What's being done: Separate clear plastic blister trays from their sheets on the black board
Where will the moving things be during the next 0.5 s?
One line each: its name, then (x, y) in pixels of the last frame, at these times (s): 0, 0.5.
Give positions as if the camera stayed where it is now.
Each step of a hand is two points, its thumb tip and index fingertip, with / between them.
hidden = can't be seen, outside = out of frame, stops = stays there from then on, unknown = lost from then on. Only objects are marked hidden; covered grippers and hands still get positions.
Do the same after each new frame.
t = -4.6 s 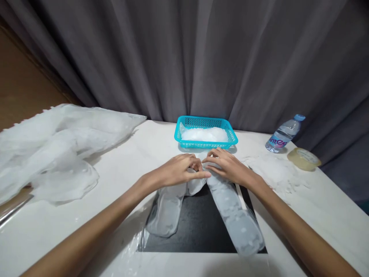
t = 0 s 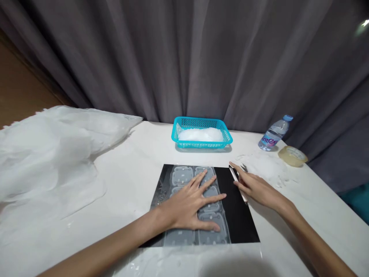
white craft knife: (238, 185) (236, 176)
left hand: (218, 235)/(227, 194) (212, 191)/(210, 169)
right hand: (235, 181)/(229, 163) (239, 180)/(232, 172)

